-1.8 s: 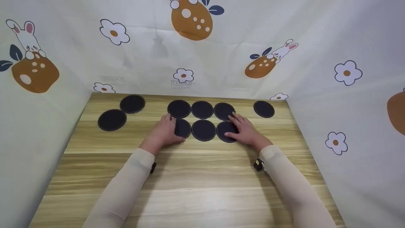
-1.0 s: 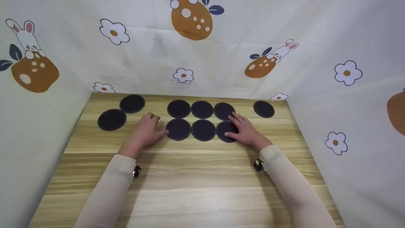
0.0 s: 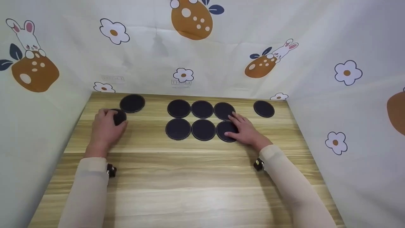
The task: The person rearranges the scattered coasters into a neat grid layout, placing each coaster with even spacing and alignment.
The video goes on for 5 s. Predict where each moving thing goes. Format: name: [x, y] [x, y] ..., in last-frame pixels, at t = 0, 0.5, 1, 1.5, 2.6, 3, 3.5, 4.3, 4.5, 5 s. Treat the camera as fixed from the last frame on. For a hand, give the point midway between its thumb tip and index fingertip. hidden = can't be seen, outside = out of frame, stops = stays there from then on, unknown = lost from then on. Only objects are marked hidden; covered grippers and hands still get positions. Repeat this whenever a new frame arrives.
round black coaster: [113, 119] [113, 119] [113, 119] [113, 119] [124, 121] [135, 124] [147, 128] [160, 135] [164, 137] [172, 143]
left hand: [119, 119] [114, 119] [111, 122] [111, 122] [123, 126] [131, 127] [143, 130] [157, 138] [161, 140] [168, 145]

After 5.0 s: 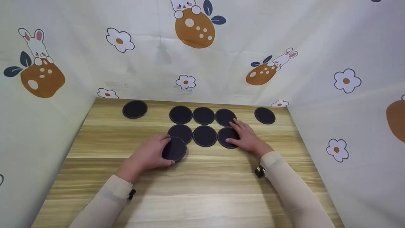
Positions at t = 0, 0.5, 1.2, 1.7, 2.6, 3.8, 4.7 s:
round black coaster: [173, 149] [178, 154] [180, 156] [179, 159] stops
left hand: [170, 151] [174, 156] [176, 159] [176, 161] [177, 162] [173, 152] [137, 113]

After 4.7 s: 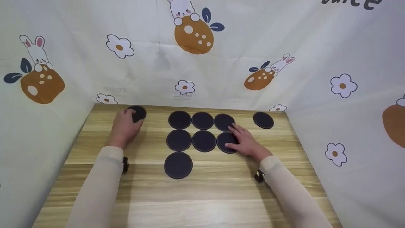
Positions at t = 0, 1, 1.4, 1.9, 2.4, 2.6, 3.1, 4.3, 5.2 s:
round black coaster: [135, 114] [135, 113] [136, 114] [138, 115] [146, 115] [150, 116] [160, 119] [188, 134] [199, 146]
left hand: [136, 118] [133, 117] [133, 118] [135, 120] [143, 119] [146, 120] [157, 122] [185, 137] [196, 149]

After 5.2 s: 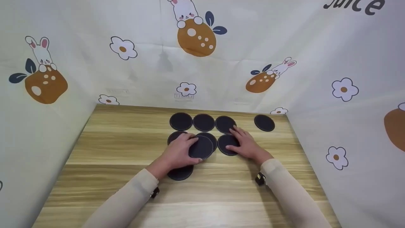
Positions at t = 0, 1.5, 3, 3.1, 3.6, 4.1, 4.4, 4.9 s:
round black coaster: [200, 148] [207, 162] [208, 167] stops
left hand: [197, 151] [204, 164] [206, 169] [206, 169] [205, 170] [205, 170] [205, 170] [202, 165]

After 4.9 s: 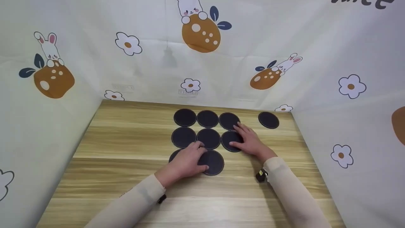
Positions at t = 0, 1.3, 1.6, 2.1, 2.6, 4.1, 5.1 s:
left hand: [205, 161] [195, 152] [194, 151] [190, 151] [180, 149] [178, 152] unknown
right hand: [230, 136] [240, 140] [241, 142] [242, 144] [242, 144] [262, 130] [268, 119]

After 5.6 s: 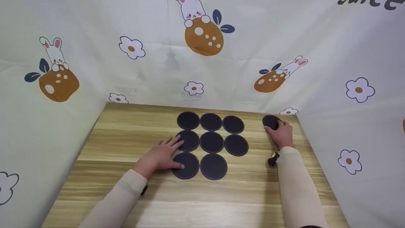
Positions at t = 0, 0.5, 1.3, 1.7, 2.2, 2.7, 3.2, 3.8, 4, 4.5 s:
round black coaster: [272, 123] [272, 124] [266, 130] [262, 136] [256, 144] [248, 154] [244, 160] [243, 161] [242, 163] [240, 167]
right hand: [270, 126] [270, 127] [265, 132] [260, 139] [253, 148] [245, 158] [242, 163] [240, 165] [240, 166] [238, 170]

